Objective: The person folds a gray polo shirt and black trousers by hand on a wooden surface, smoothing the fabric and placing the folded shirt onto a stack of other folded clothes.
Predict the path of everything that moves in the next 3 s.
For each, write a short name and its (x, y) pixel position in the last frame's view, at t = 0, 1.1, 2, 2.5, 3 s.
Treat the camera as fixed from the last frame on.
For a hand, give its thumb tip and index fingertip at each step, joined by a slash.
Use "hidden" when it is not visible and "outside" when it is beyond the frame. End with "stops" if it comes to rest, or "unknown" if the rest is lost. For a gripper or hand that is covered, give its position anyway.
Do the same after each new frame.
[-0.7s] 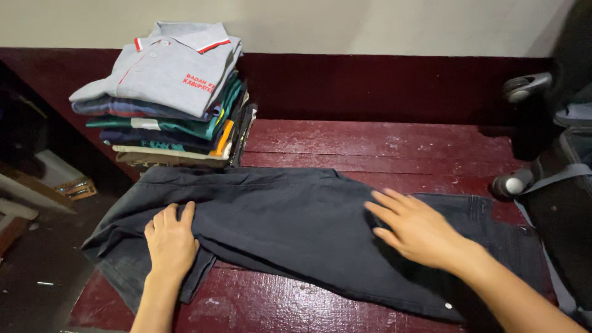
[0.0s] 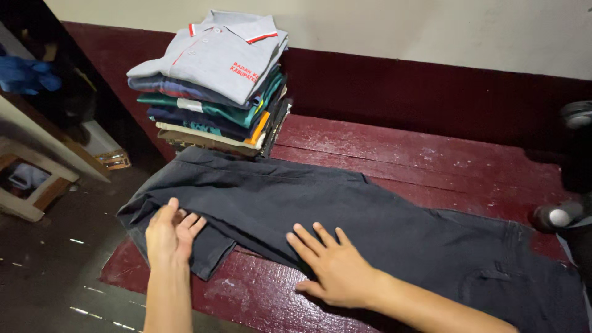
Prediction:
black trousers: (347, 231) (331, 233) (333, 240) (333, 240) (334, 234)
left hand: (177, 201)/(174, 204) (94, 175)/(100, 157) (222, 215)/(210, 187) (242, 233)/(236, 206) (246, 271)/(253, 247)
right hand: (303, 283)/(295, 234) (331, 307)/(295, 266) (332, 231)/(325, 200) (317, 303)/(304, 260) (322, 275)/(320, 267)

